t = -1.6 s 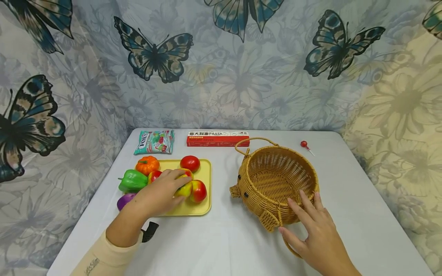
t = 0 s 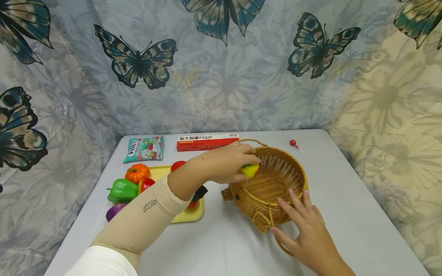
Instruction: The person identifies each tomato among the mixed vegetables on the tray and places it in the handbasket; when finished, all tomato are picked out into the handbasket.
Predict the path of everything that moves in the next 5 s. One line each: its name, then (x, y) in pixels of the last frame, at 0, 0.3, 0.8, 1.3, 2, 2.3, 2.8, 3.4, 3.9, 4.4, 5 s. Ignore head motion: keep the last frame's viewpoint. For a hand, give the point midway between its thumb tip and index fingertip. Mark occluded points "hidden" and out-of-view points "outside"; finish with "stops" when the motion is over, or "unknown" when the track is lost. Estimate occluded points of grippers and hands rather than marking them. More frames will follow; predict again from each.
yellow tomato: (249, 168) (260, 173) (264, 181) (263, 187) (248, 187) stops
red tomato: (179, 166) (179, 166) (179, 166) (179, 166) (179, 166) (179, 166) (179, 166) (182, 168) (182, 169) (183, 167) (193, 161)
left hand: (259, 173) (270, 176) (275, 184) (276, 188) (269, 174) (250, 164) (217, 162) (199, 168) (194, 170) (194, 168) (206, 162)

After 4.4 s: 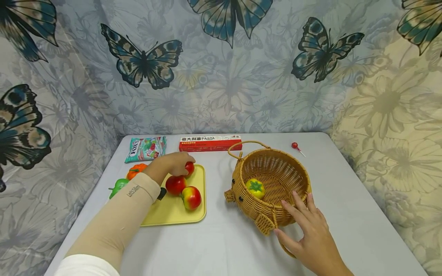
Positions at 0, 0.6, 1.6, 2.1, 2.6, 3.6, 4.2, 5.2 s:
red tomato: (187, 168) (199, 161) (238, 156) (260, 164) (263, 180) (275, 186) stops
red and yellow tomato: (176, 185) (176, 185) (176, 185) (176, 185) (176, 185) (176, 185) (176, 185) (184, 175)
left hand: (197, 169) (210, 163) (248, 158) (270, 166) (274, 182) (257, 173) (218, 171) (197, 178)

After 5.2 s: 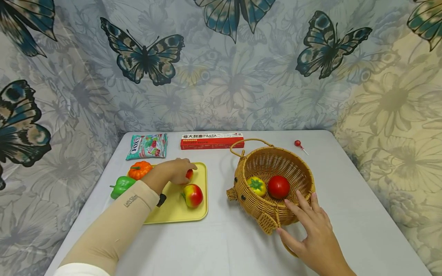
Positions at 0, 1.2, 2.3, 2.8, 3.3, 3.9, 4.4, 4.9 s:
red and yellow tomato: (186, 174) (197, 166) (257, 162) (267, 172) (269, 181) (273, 201) stops
left hand: (198, 176) (209, 169) (268, 166) (279, 175) (279, 185) (276, 183) (249, 181) (220, 188)

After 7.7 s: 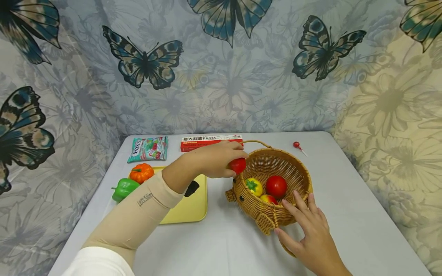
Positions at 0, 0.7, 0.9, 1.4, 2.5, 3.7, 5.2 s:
red and yellow tomato: (237, 164) (265, 174) (268, 179) (268, 183) stops
left hand: (248, 167) (277, 178) (281, 181) (280, 186) (263, 180) (186, 182) (174, 186)

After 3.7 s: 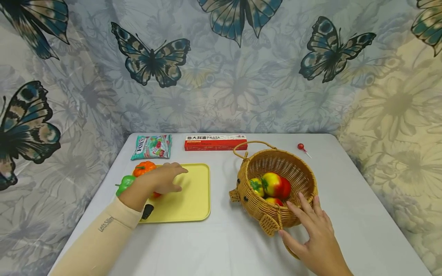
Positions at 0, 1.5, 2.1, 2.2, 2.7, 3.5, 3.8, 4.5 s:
red and yellow tomato: (156, 193) (165, 185) (189, 176) (195, 173) (219, 165) (263, 171) (266, 175) (259, 175)
left hand: (190, 181) (178, 185) (201, 178) (206, 175) (231, 167) (275, 175) (278, 178) (272, 178)

